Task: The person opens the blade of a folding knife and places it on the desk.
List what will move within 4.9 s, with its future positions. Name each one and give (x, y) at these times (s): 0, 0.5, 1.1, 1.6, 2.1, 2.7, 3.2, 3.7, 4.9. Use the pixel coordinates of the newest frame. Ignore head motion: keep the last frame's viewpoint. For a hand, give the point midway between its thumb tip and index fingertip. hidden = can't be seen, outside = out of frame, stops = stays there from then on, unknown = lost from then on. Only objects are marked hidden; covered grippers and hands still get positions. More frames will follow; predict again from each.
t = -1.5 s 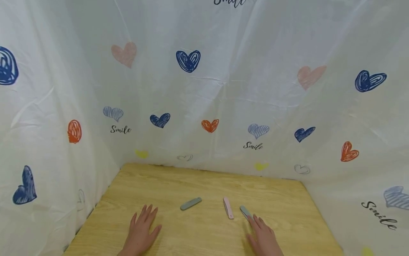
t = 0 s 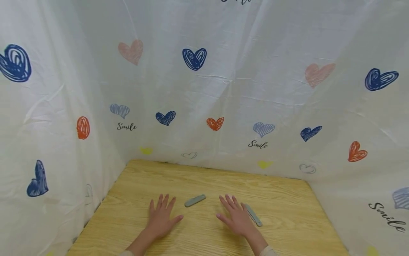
gray-green folding knife: (195, 201) (195, 201) (195, 201) (195, 200) (195, 208) (196, 213) (196, 212) (198, 211) (200, 211)
left hand: (176, 209) (181, 209) (186, 207) (186, 207) (187, 210) (188, 216) (188, 215) (188, 214) (199, 214)
right hand: (218, 208) (206, 206) (198, 207) (197, 208) (198, 210) (197, 216) (198, 215) stops

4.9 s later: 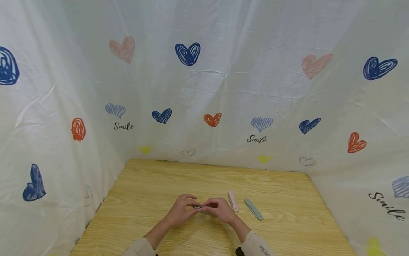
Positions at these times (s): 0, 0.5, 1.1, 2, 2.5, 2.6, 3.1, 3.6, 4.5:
gray-green folding knife: (200, 208) (203, 209) (205, 210) (206, 190) (201, 197) (200, 199) (200, 203) stops
left hand: (199, 211) (199, 203) (195, 201) (178, 184) (174, 193) (173, 194) (173, 197) (174, 196) (191, 187)
right hand: (200, 210) (199, 205) (205, 195) (228, 188) (224, 199) (224, 201) (223, 203) (223, 203) (244, 194)

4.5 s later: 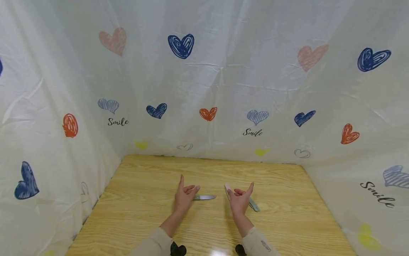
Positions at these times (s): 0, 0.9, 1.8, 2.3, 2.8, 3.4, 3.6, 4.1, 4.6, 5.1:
pink folding knife: (229, 192) (229, 192) (230, 193) (229, 193) (226, 193) (225, 194) (224, 192) (218, 187) (214, 186) (213, 204)
left hand: (188, 182) (212, 185) (220, 185) (223, 187) (225, 188) (222, 186) (220, 185) (214, 179) (205, 176) (207, 182)
right hand: (240, 188) (238, 194) (236, 194) (236, 195) (237, 194) (233, 194) (232, 193) (227, 187) (222, 183) (213, 183)

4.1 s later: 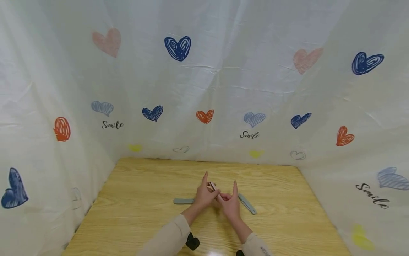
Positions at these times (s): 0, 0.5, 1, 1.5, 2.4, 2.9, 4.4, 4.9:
pink folding knife: (215, 191) (212, 190) (211, 209) (207, 210) (204, 214) (201, 202) (196, 207) (195, 212)
left hand: (211, 182) (202, 179) (204, 185) (201, 187) (193, 186) (180, 180) (168, 203) (166, 205)
right hand: (224, 190) (219, 186) (210, 186) (207, 189) (211, 187) (220, 184) (221, 201) (219, 207)

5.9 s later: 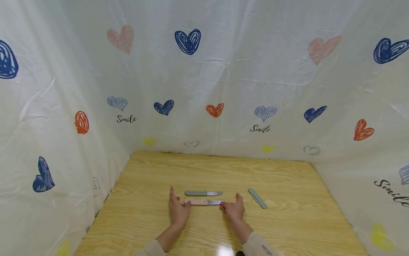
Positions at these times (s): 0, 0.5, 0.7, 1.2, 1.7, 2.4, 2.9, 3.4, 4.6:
left hand: (177, 196) (178, 197) (177, 197) (180, 190) (193, 182) (211, 182) (228, 186) (233, 188) (246, 193)
right hand: (228, 201) (228, 201) (228, 200) (229, 199) (237, 193) (252, 190) (263, 195) (264, 201) (263, 202)

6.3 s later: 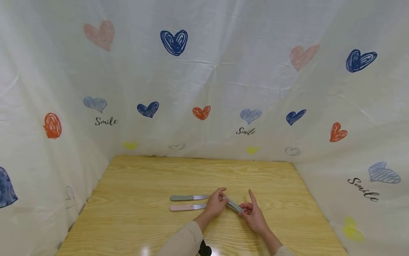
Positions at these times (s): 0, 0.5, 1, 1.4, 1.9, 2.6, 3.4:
gray-green folding knife: (234, 206) (227, 201) (223, 198) (219, 195) (215, 197) (216, 205) (214, 217)
left hand: (226, 196) (219, 191) (211, 186) (206, 184) (203, 183) (208, 188) (206, 190)
right hand: (244, 203) (237, 198) (229, 193) (224, 188) (221, 190) (215, 189) (213, 194)

